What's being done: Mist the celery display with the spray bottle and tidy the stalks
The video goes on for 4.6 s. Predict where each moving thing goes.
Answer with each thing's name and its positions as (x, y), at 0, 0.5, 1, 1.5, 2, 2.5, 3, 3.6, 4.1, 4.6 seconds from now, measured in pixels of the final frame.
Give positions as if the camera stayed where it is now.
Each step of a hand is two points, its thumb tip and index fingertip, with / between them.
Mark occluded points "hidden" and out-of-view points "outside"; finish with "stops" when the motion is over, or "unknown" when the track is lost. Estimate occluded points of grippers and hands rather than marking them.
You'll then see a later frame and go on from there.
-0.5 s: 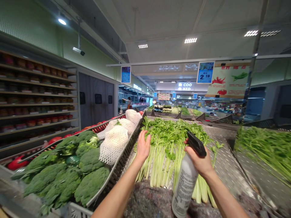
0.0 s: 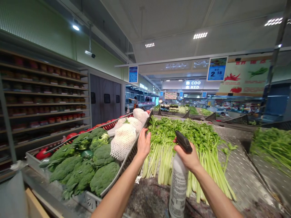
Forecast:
white spray bottle with black trigger head: (179, 179) (176, 181) (198, 169) (221, 188) (244, 198) (240, 203) (198, 186) (166, 175) (169, 181) (172, 186)
left hand: (149, 133)/(148, 130) (151, 133)/(150, 129) (159, 132)/(159, 129) (172, 132)/(172, 128) (180, 133)/(178, 130) (178, 135)/(177, 131) (163, 134)/(163, 131) (150, 138)/(151, 135) (160, 142)/(160, 138) (180, 161)/(173, 149)
right hand: (175, 146)/(174, 141) (169, 150)/(167, 145) (198, 144)/(197, 138) (217, 150)/(217, 145) (245, 160)/(244, 155) (235, 164)/(234, 159) (197, 154)/(196, 148) (168, 152)/(167, 146) (165, 153)/(167, 146) unknown

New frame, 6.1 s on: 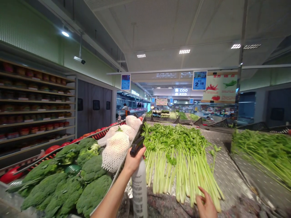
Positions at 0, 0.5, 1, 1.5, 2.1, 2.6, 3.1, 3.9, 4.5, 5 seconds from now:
white spray bottle with black trigger head: (139, 182) (148, 182) (159, 180) (167, 183) (162, 183) (145, 181) (134, 185) (147, 178) (159, 178) (167, 181)
left hand: (146, 148)/(146, 147) (155, 148)/(155, 146) (167, 149)/(167, 148) (177, 155)/(177, 153) (170, 154)/(171, 152) (152, 151)/(152, 149) (140, 151)/(140, 149) (154, 148)/(154, 146) (165, 147)/(165, 145) (176, 151)/(176, 151)
right hand: (197, 194)/(198, 188) (198, 188)/(198, 182) (202, 184)/(201, 178) (205, 183)/(204, 178) (204, 181)/(203, 176) (195, 176)/(194, 171) (190, 175)/(189, 171) (195, 176)/(194, 171) (200, 177)/(198, 172) (203, 173)/(204, 167)

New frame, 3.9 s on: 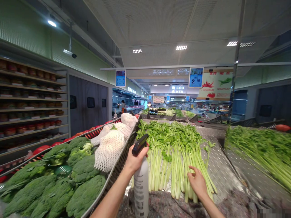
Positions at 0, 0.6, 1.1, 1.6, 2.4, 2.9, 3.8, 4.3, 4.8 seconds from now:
white spray bottle with black trigger head: (141, 179) (154, 178) (161, 180) (169, 184) (162, 181) (145, 179) (126, 182) (134, 181) (149, 178)
left hand: (148, 147)/(148, 145) (160, 146)/(160, 144) (171, 150)/(171, 149) (180, 154)/(181, 151) (171, 148)/(171, 146) (152, 145)/(152, 143) (133, 145)/(133, 144) (140, 143)/(140, 141) (156, 143)/(156, 142)
right hand: (189, 172)/(189, 168) (194, 173)/(193, 169) (197, 170)/(198, 163) (200, 173)/(200, 168) (198, 173)/(197, 168) (191, 171)/(190, 167) (182, 168)/(182, 163) (185, 169)/(185, 165) (191, 171)/(191, 166)

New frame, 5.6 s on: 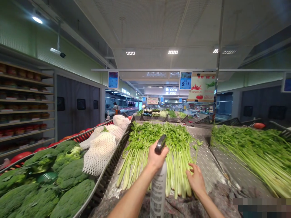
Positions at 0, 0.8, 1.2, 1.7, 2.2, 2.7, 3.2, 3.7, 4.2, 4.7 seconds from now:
white spray bottle with black trigger head: (159, 180) (168, 183) (173, 185) (197, 189) (204, 195) (202, 188) (203, 187) (201, 186) (190, 176) (178, 173)
left hand: (167, 148)/(167, 147) (175, 150)/(174, 150) (186, 157)/(177, 148) (140, 159)/(135, 153) (133, 159)/(130, 153) (136, 147)/(133, 142) (133, 151)/(130, 147) (131, 153)/(129, 149) (129, 157)/(127, 153) (125, 156)/(124, 151)
right hand: (189, 170)/(188, 165) (186, 161)/(186, 153) (171, 164)/(173, 150) (197, 160)/(198, 164) (203, 168)/(203, 164) (207, 159)/(207, 156) (205, 162)/(205, 159) (200, 165)/(201, 160) (186, 160)/(186, 155) (175, 158)/(175, 154)

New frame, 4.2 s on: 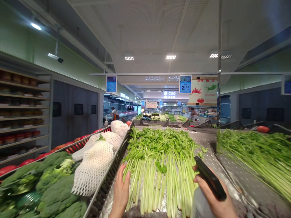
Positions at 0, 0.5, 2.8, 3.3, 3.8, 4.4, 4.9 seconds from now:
white spray bottle with black trigger head: (204, 199) (188, 195) (159, 188) (158, 188) (160, 192) (164, 201) (180, 202)
right hand: (198, 177)/(196, 169) (184, 174)/(182, 168) (153, 158)/(153, 155) (152, 158)/(152, 155) (155, 161)/(155, 157) (163, 168)/(162, 162) (178, 166)/(177, 160)

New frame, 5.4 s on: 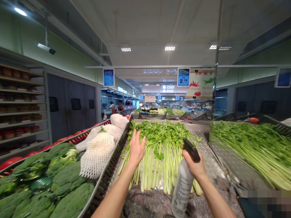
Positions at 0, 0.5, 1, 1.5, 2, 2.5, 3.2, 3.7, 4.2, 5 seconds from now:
white spray bottle with black trigger head: (184, 180) (193, 179) (204, 184) (196, 181) (174, 176) (158, 178) (151, 185) (166, 180) (179, 178) (194, 180)
left hand: (144, 138)/(141, 131) (153, 140)/(149, 132) (163, 142)/(159, 134) (158, 144)/(154, 136) (140, 142)/(137, 136) unknown
right hand: (183, 151)/(182, 147) (192, 146)/(192, 143) (203, 152)/(204, 148) (194, 150)/(193, 146) (173, 146)/(172, 143) (157, 148)/(157, 145) (147, 155)/(145, 151) (163, 149)/(162, 146) (175, 148)/(175, 145) (193, 151)/(192, 148)

